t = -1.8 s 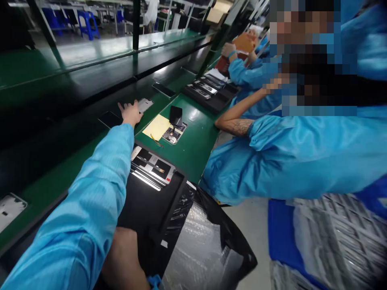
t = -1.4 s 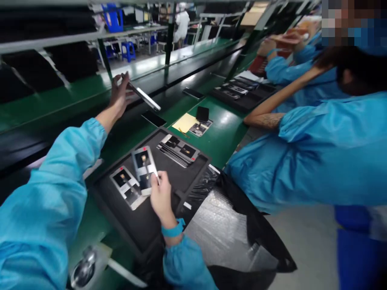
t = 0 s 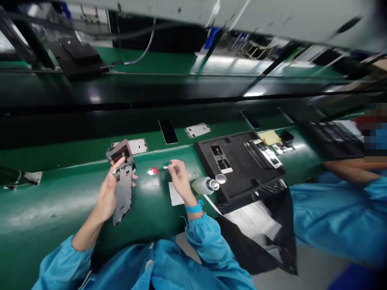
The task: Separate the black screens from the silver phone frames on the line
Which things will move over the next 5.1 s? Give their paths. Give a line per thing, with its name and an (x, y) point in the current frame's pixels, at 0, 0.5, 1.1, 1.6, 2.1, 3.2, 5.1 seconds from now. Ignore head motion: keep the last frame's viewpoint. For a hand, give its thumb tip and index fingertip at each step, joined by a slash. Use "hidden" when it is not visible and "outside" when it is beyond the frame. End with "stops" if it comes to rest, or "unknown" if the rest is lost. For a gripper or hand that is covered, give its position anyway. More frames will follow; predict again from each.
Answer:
silver phone frame: (123, 194) (120, 211) (116, 191) (117, 186) (127, 200) (157, 220) hidden
black phone screen: (120, 155) (137, 167) (164, 201) (158, 195) (136, 178) (152, 208) hidden
left hand: (110, 172)/(126, 159) (100, 172)/(135, 164) (76, 166)/(105, 140) (75, 159)/(104, 141) (120, 183)/(123, 159) (136, 175)/(154, 175) (194, 100)/(187, 98)
right hand: (168, 165)/(168, 171) (150, 173)/(140, 183) (169, 231)/(163, 192) (160, 230)/(154, 193) (131, 212)/(132, 172) (167, 186)/(161, 200) (217, 160)/(226, 157)

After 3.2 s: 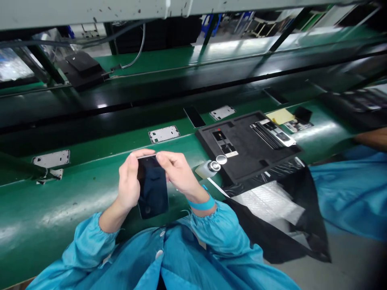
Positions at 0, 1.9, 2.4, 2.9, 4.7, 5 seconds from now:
black phone screen: (152, 186) hidden (171, 127) (171, 127) hidden hidden
silver phone frame: (222, 113) (222, 113) (233, 106) hidden (154, 174) (159, 181)
black phone screen: (224, 143) (227, 137) (232, 138) (238, 135) (139, 132) (166, 139)
left hand: (130, 150)/(150, 155) (189, 91)/(183, 90) (267, 88)/(262, 87) unknown
right hand: (157, 158)/(158, 177) (221, 147)/(231, 143) (227, 147)/(236, 144) (232, 143)/(243, 137) (166, 146)/(150, 156) (191, 149)/(166, 151)

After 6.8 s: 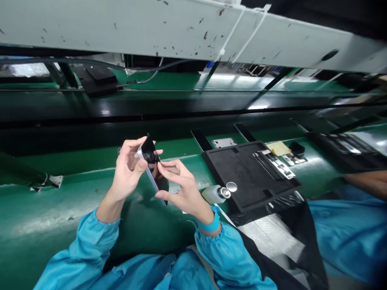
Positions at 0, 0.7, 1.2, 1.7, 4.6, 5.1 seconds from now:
silver phone frame: (150, 172) (172, 202) (186, 218) (161, 176) hidden hidden
black phone screen: (155, 165) (172, 200) (186, 217) (162, 175) hidden hidden
left hand: (145, 159)/(146, 143) (159, 157)/(183, 168) (169, 169)/(191, 172) (136, 127)/(157, 130) unknown
right hand: (154, 197)/(152, 166) (193, 161)/(162, 175) (204, 178)/(198, 202) (185, 195)/(169, 213) (256, 161)/(270, 156) (259, 161)/(268, 152)

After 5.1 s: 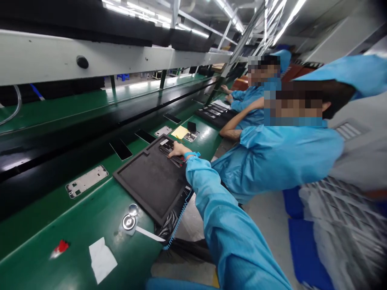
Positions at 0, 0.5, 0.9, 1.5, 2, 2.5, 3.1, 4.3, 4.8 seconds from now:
silver phone frame: (163, 131) (163, 131) (163, 131) (163, 131) (169, 135) (169, 131) (120, 172) (101, 269) (107, 273)
black phone screen: (171, 149) (156, 183) (154, 185) (153, 178) (153, 178) (153, 178) (153, 178) (143, 177) (60, 256)
right hand: (170, 159)/(173, 147) (154, 179)/(149, 183) (151, 180)/(141, 184) (167, 168)/(162, 161) (167, 169)/(162, 162) (167, 168)/(163, 162) (174, 166)/(171, 163) (138, 165)/(148, 162) (68, 231)/(90, 210)

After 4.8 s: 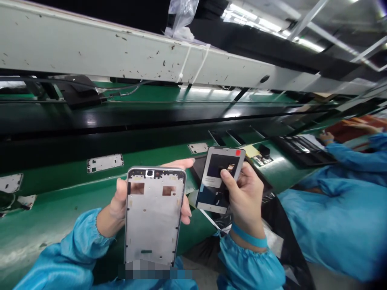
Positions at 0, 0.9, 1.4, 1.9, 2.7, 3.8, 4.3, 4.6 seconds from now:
silver phone frame: (154, 219) (163, 210) (172, 195) (124, 168) (142, 166) (145, 164) (151, 176) (146, 169)
black phone screen: (220, 180) (195, 168) (203, 167) (144, 126) (185, 147) (166, 184) (155, 168) (149, 167)
left hand: (118, 176)/(190, 163) (176, 194)/(192, 173) (184, 211)/(196, 175) (112, 133)/(143, 131) (117, 135)/(153, 141) (125, 146)/(138, 132) (146, 164)/(150, 145) (142, 162)/(152, 144)
right hand: (219, 170)/(222, 166) (211, 165)/(210, 156) (221, 159)/(212, 163) (149, 185)/(152, 188) (185, 159)/(175, 154) (169, 209)/(168, 179) (152, 197)/(156, 165) (146, 194)/(150, 167)

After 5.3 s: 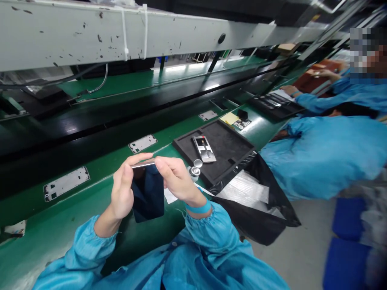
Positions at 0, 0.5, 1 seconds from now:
silver phone frame: (148, 193) (120, 170) (120, 164)
black phone screen: (148, 192) (120, 169) (120, 163)
left hand: (126, 162)/(150, 155) (70, 140)/(104, 133) (71, 146)/(100, 136)
right hand: (154, 157)/(156, 178) (147, 184)/(155, 203) (137, 190)/(141, 205)

